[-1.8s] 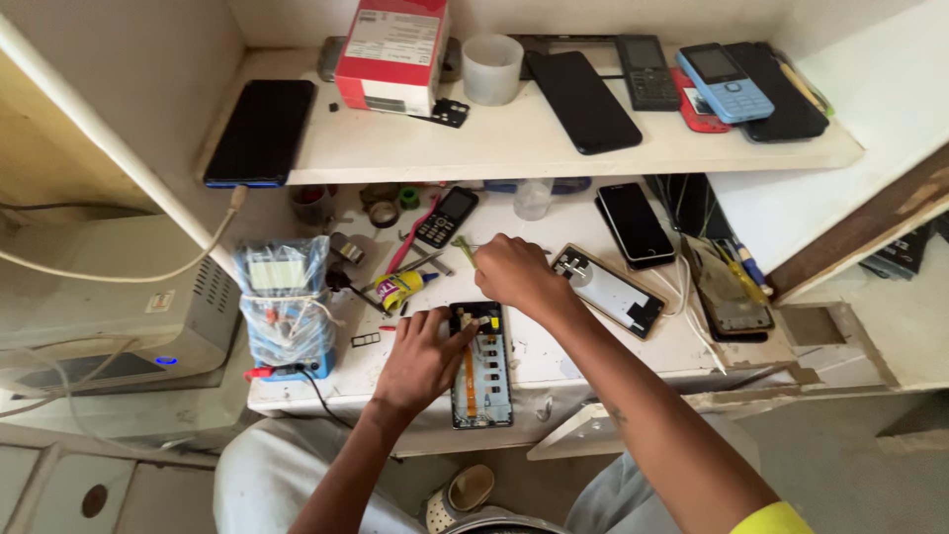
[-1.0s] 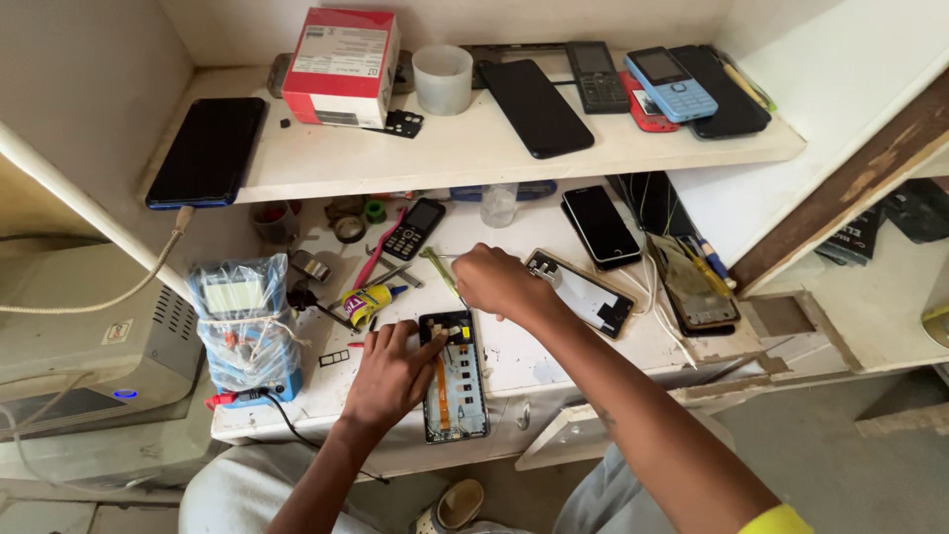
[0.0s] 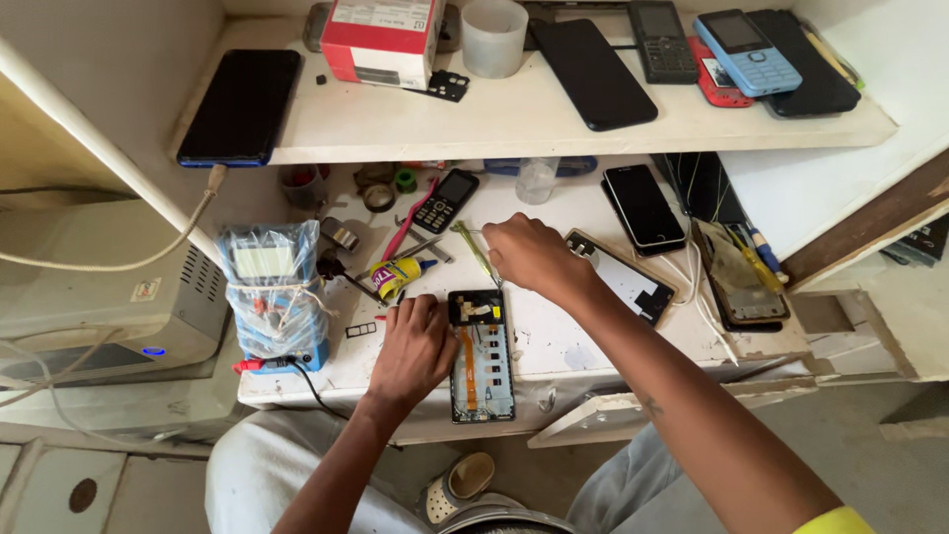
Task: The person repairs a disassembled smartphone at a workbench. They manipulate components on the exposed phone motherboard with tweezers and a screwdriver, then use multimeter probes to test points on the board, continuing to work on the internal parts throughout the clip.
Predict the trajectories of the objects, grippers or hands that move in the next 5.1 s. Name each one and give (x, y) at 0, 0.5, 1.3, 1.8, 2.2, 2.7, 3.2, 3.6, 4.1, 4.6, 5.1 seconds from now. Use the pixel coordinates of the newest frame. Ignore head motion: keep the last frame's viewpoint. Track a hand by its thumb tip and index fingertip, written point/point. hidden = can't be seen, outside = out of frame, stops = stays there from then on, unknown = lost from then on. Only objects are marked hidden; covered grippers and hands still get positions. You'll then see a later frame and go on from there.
left hand: (456, 331)/(446, 303) (458, 331)/(446, 302) (458, 336)/(443, 313) (458, 336)/(443, 313) (457, 335)/(442, 316) (458, 336)/(442, 311) (459, 336)/(446, 306) (451, 349)/(485, 319) (457, 345)/(482, 321) (459, 350)/(479, 321) (457, 356)/(473, 330)
right hand: (495, 251)/(497, 249) (506, 269)/(516, 263) (491, 299)/(506, 285) (491, 302)/(506, 287) (495, 297)/(508, 285) (484, 295)/(502, 291) (487, 287)/(512, 297) (505, 271)/(515, 273) (499, 270)/(506, 269) (489, 271)/(495, 263) (485, 279)/(497, 266)

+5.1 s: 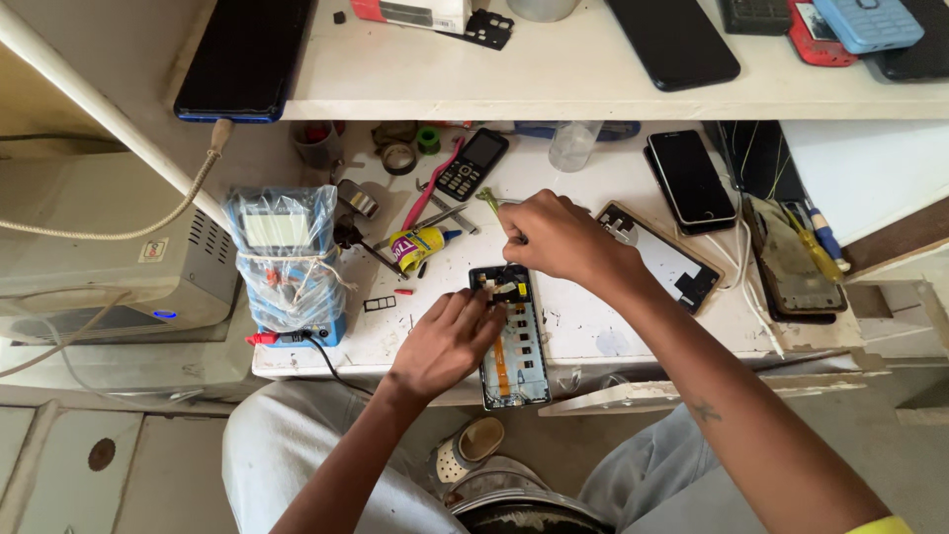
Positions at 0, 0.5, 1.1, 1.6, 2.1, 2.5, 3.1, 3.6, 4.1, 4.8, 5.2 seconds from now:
metal tweezers: (516, 243) (514, 244) (510, 255) (512, 253) (498, 243) (523, 254) (610, 335) (591, 329) (582, 298) (590, 306) (590, 306)
left hand: (477, 332)/(496, 305) (478, 318)/(463, 284) (482, 317)/(465, 282) (480, 318)/(467, 282) (481, 315)/(467, 284) (482, 315)/(469, 282) (479, 313)/(467, 282) (466, 306)/(455, 301) (455, 305)/(441, 306) (454, 303)/(444, 300) (484, 321)/(469, 279)
right hand: (511, 252)/(525, 239) (510, 251)/(525, 243) (504, 240)/(517, 245) (504, 233)/(513, 234) (501, 235)/(508, 232) (517, 251)/(524, 249) (620, 335)/(624, 343) (585, 334)/(600, 339) (541, 330)/(560, 334) (541, 333)/(551, 336) (540, 341)/(550, 344)

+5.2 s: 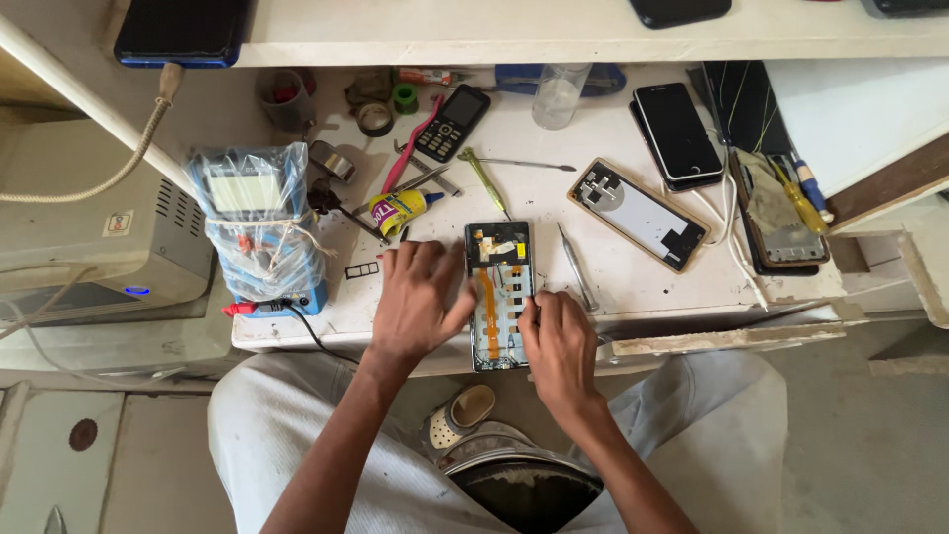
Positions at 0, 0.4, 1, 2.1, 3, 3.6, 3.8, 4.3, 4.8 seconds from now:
left hand: (471, 286)/(454, 244) (480, 284)/(457, 246) (475, 269)/(466, 254) (479, 256)/(458, 215) (494, 265)/(483, 255) stops
right hand: (528, 304)/(538, 307) (527, 303)/(539, 301) (520, 302)/(531, 306) (522, 299)/(530, 308) (520, 302)/(531, 307) (515, 270)/(524, 262) stops

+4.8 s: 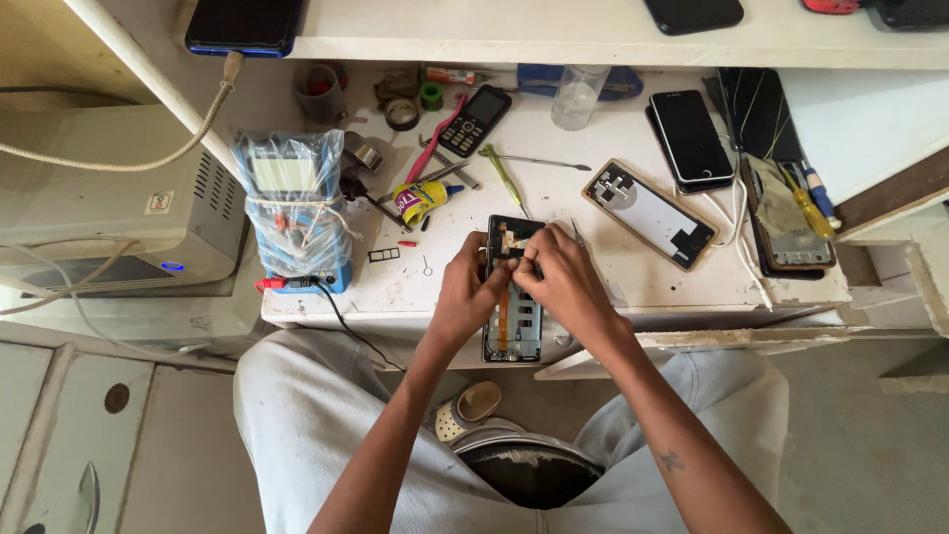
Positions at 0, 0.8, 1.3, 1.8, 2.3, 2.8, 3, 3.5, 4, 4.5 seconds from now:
metal tweezers: (580, 240) (598, 246) (553, 237) (542, 230) (546, 229) (543, 224) (540, 221) (534, 227) (543, 226) (540, 219)
right hand: (522, 261)/(537, 255) (607, 259)/(611, 252) (560, 231)/(572, 222) (547, 225)/(560, 218) (546, 225)/(561, 219) (538, 227)/(551, 212) (535, 217)/(547, 206) (530, 211)/(540, 212) (543, 200)/(563, 205) (524, 209)/(538, 198)

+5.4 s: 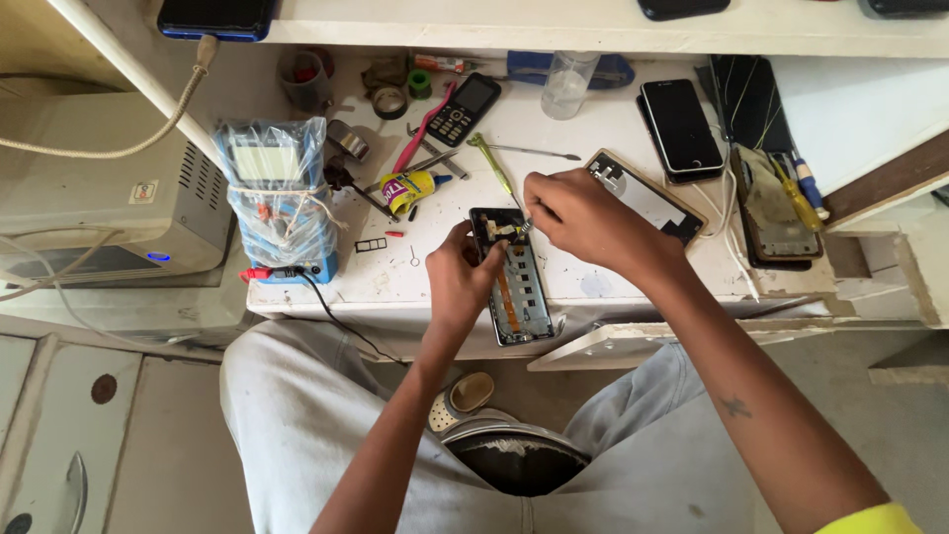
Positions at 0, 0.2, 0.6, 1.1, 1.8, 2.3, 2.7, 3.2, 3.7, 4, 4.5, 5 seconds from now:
metal tweezers: (529, 221) (544, 214) (537, 227) hidden hidden (532, 228) (532, 227) (532, 225) (535, 225) (535, 223) (549, 208) (566, 224)
left hand: (504, 240)/(484, 223) (514, 237)/(487, 220) (518, 239)/(482, 210) (518, 238)/(488, 197) (513, 235)/(490, 197) (513, 237)/(489, 199) (512, 237)/(490, 199) (512, 237)/(489, 200) (511, 237)/(489, 200) (513, 238)/(489, 201) (513, 237)/(489, 201) (508, 241)/(488, 222)
right hand: (527, 208)/(538, 210) (538, 217)/(549, 209) (532, 210)/(550, 208) (532, 201)/(552, 195) (531, 203)/(548, 206) (526, 193)/(542, 196) (533, 209)/(541, 196) (521, 192)/(540, 195) (535, 206)/(549, 202) (532, 202)/(554, 198) (542, 219)/(542, 217) (575, 234)/(572, 218)

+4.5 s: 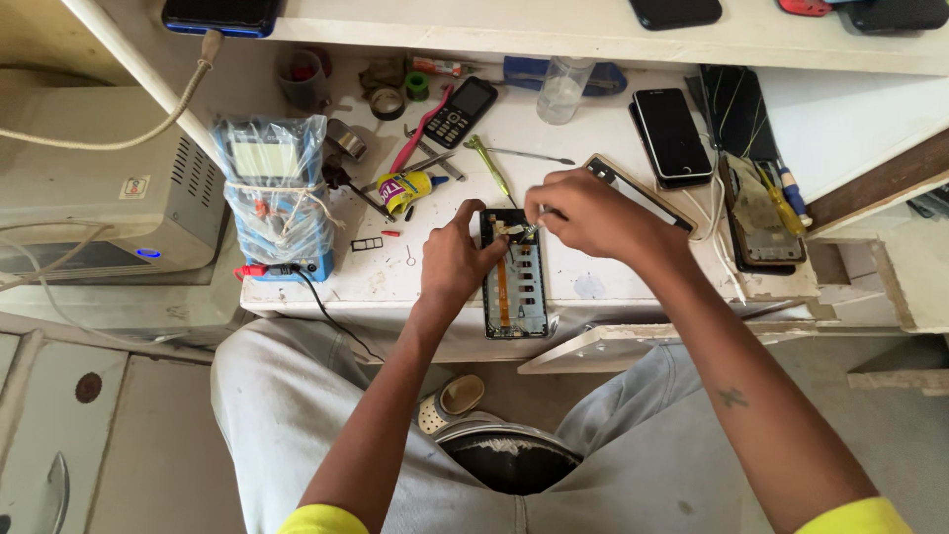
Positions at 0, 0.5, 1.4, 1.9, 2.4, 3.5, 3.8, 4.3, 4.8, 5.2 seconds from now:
metal tweezers: (543, 211) (559, 227) (542, 224) (543, 225) (542, 226) (543, 226) (541, 225) (524, 210) (534, 218) (541, 224)
left hand: (507, 239)/(483, 203) (502, 243)/(483, 224) (502, 247)/(506, 249) (513, 257)/(518, 241) (507, 257)/(507, 239) (501, 223)/(511, 231) (525, 211)/(534, 222) (620, 206)/(602, 202) (573, 194)/(570, 197) (477, 236)/(461, 217)
right hand: (536, 221)/(536, 220) (568, 237)/(565, 222) (550, 242)/(559, 244) (549, 241)/(557, 243) (549, 241)/(557, 244) (549, 242)/(558, 244) (546, 245)/(556, 243) (538, 256)/(547, 239) (540, 246)/(549, 243) (547, 243)/(557, 247)

